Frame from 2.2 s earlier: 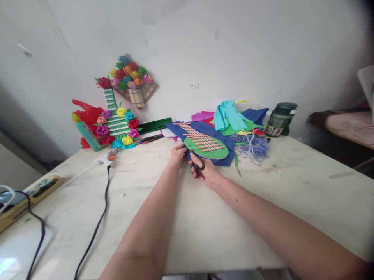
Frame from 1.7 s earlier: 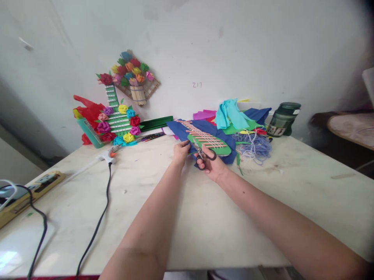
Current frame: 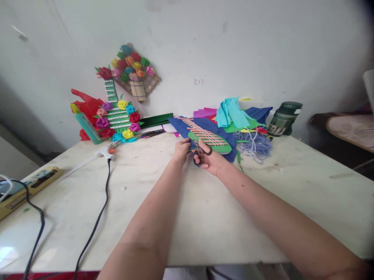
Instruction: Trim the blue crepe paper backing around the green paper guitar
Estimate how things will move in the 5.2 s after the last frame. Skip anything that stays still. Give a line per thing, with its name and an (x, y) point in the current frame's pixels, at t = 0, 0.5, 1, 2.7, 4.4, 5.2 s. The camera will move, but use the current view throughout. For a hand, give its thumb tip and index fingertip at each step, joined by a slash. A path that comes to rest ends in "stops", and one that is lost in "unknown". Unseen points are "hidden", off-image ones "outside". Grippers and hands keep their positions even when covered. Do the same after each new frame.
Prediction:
black-handled scissors: (200, 151) (201, 151) (201, 150) (197, 161) (198, 159) (204, 158)
left hand: (193, 146)/(196, 139) (192, 146)/(194, 138) (193, 145)/(194, 137) (190, 138)/(186, 143) (189, 141)/(186, 144) (189, 142)/(187, 143)
right hand: (199, 138)/(194, 151) (200, 138)/(195, 151) (203, 137)/(196, 149) (185, 157)/(191, 162) (191, 152)/(193, 160) (195, 153)/(198, 160)

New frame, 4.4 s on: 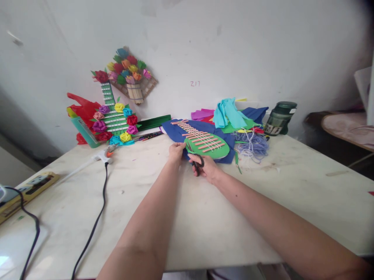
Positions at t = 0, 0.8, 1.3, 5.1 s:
green paper guitar with blue crepe backing: (200, 138) (200, 139) (200, 139) (179, 138)
left hand: (187, 143)/(184, 145) (187, 143)/(185, 145) (189, 142)/(185, 146) (183, 146)/(172, 142)

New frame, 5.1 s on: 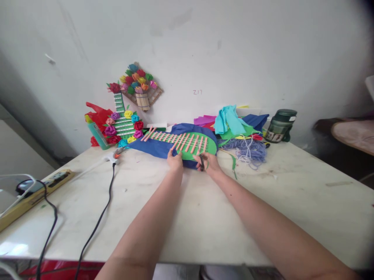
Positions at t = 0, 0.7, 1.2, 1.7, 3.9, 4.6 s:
black-handled scissors: hidden (201, 157) (204, 155) (203, 163) (203, 160) (200, 168)
long green paper strip: hidden hidden (178, 146) (172, 145) (278, 186) (278, 186)
left hand: (183, 150)/(173, 146) (191, 162)/(190, 156) (182, 155)/(180, 158) (180, 153)/(177, 156) (174, 151)/(176, 152) (181, 157)/(180, 158)

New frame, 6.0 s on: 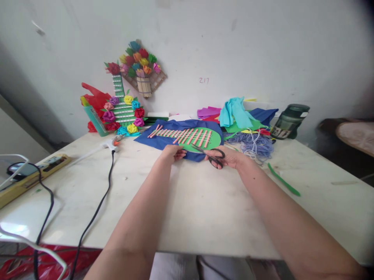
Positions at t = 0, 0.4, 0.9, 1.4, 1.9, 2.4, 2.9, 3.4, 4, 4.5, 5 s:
black-handled scissors: (212, 156) (215, 150) (207, 159) (203, 159) (201, 160) (196, 160) (196, 158) (198, 157) (204, 150) (206, 147) (201, 150)
left hand: (183, 147)/(184, 148) (183, 149)/(185, 149) (182, 148)/(183, 149) (181, 148)/(183, 149) (181, 149)/(184, 150) (181, 149)/(184, 149) (182, 149)/(184, 149) (180, 145)/(181, 143) (180, 142)/(184, 148) (182, 139)/(180, 136) (180, 141)/(176, 140)
right hand: (204, 151)/(206, 160) (210, 143)/(209, 153) (200, 152)/(202, 162) (197, 153)/(199, 164) (194, 154)/(196, 163) (189, 151)/(192, 160) (190, 153)/(193, 161) (191, 151)/(194, 160) (200, 141)/(199, 152) (203, 136)/(199, 149) (198, 140)/(197, 152)

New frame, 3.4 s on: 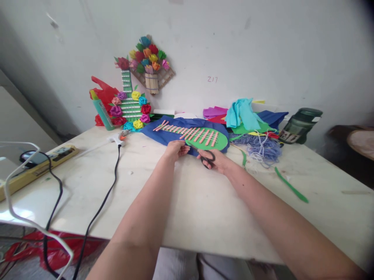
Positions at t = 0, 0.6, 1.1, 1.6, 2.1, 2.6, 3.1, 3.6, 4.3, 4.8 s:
black-handled scissors: (203, 156) (210, 150) (213, 146) (208, 149) (205, 148) (202, 151) (201, 151) (198, 150) (197, 150) (195, 151)
left hand: (185, 143)/(187, 141) (185, 140)/(189, 147) (188, 137)/(186, 134) (186, 139)/(182, 137) (186, 140)/(184, 137) stops
right hand: (197, 150)/(199, 158) (207, 140)/(206, 151) (210, 135)/(205, 148) (205, 139)/(203, 151) (200, 138)/(199, 150) (197, 142)/(197, 153) (195, 142)/(196, 153) (192, 139)/(194, 151) stops

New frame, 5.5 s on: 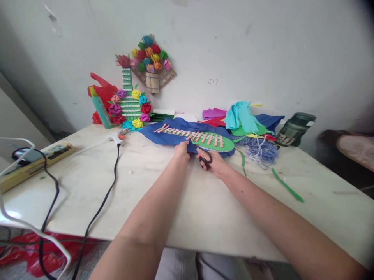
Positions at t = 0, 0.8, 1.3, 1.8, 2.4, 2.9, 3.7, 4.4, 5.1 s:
left hand: (190, 141)/(187, 140) (191, 143)/(188, 140) (190, 144)/(188, 141) (191, 144)/(188, 140) (191, 143)/(190, 140) (196, 145)/(194, 148) (195, 150)/(194, 151) stops
right hand: (196, 148)/(198, 157) (200, 144)/(199, 156) (198, 144)/(198, 155) (198, 147)/(199, 156) (193, 152)/(201, 159) (190, 158)/(197, 161) (189, 155)/(197, 161) (191, 151)/(199, 158) (192, 151)/(198, 159)

